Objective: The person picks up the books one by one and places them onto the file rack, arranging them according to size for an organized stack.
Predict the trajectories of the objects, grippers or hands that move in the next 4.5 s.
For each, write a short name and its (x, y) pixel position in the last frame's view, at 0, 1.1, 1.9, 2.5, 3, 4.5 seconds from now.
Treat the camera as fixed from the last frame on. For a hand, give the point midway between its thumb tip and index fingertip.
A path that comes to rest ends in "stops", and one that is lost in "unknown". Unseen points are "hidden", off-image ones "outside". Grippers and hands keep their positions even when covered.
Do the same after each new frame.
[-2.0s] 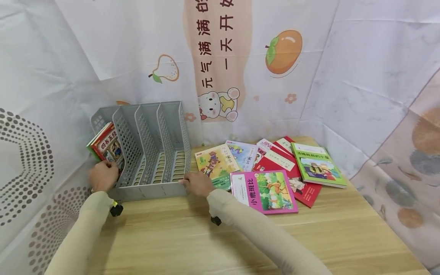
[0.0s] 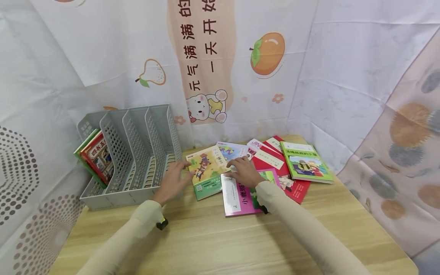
pink Bambi book: (252, 193) (252, 193) (257, 202) (246, 174) (237, 167) (200, 152)
left hand: (195, 169) (217, 181) (217, 184) (229, 199) (246, 187) (209, 172)
right hand: (230, 172) (264, 177) (276, 189) (269, 170) (264, 168) (241, 181)

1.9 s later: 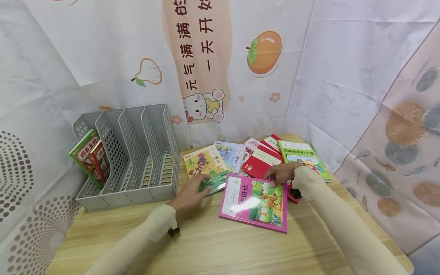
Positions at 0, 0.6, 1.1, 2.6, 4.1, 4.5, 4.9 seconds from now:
pink Bambi book: (254, 202) (243, 174) (234, 166) (197, 152) (141, 149) (132, 151) (124, 154)
left hand: (215, 184) (226, 199) (243, 186) (206, 172) (159, 168) (151, 170) (143, 172)
right hand: (273, 188) (266, 170) (261, 167) (239, 181) (212, 187) (204, 190) (191, 191)

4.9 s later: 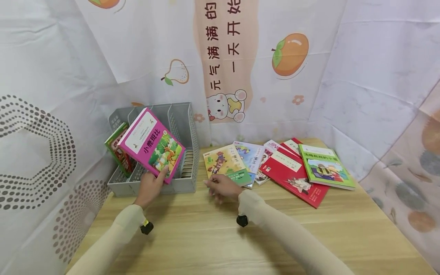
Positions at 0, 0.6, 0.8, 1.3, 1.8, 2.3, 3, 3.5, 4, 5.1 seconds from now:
pink Bambi book: (153, 146) (147, 146) (143, 146) (140, 146) (129, 145) (126, 144) (126, 146) (134, 143) (142, 145) (142, 145)
left hand: (167, 164) (163, 166) (161, 166) (156, 167) (145, 168) (133, 172) (133, 175) (139, 169) (143, 166) (144, 161)
right hand: (210, 186) (196, 184) (194, 183) (194, 182) (194, 181) (194, 180) (194, 181) (193, 182) (193, 182) (191, 178)

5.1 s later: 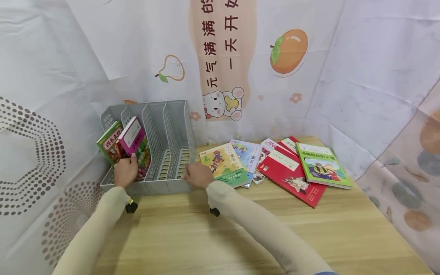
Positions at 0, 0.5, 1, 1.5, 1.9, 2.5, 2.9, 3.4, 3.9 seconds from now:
left hand: (138, 162) (164, 157) (185, 161) (199, 162) (210, 164) (224, 167) (240, 169) (250, 175) (261, 181)
right hand: (187, 179) (186, 169) (201, 168) (217, 167) (226, 166) (245, 164) (258, 164) (279, 162) (299, 163)

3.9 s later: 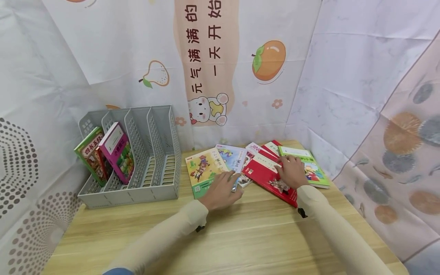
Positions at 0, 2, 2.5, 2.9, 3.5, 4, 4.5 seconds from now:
lime green Uncle Tom's Cabin book: (305, 166) (306, 168) (299, 162) (285, 158) (264, 162) (254, 166) (248, 165)
left hand: (246, 184) (260, 201) (252, 193) (251, 192) (256, 190) (256, 184) (252, 184)
right hand: (282, 165) (329, 182) (325, 174) (311, 169) (290, 171) (280, 174) (271, 178)

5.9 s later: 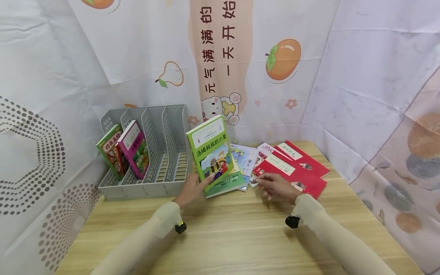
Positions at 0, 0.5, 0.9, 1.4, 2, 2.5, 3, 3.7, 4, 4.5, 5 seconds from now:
lime green Uncle Tom's Cabin book: (210, 150) (194, 150) (181, 151) (160, 150) (142, 151) (133, 151) (128, 149) (113, 146) (114, 144) (126, 143) (136, 143)
left hand: (217, 173) (203, 171) (191, 172) (173, 172) (157, 174) (148, 173) (143, 171) (128, 171) (126, 172) (134, 169) (140, 169)
right hand: (261, 182) (250, 182) (240, 182) (223, 184) (203, 185) (186, 187) stops

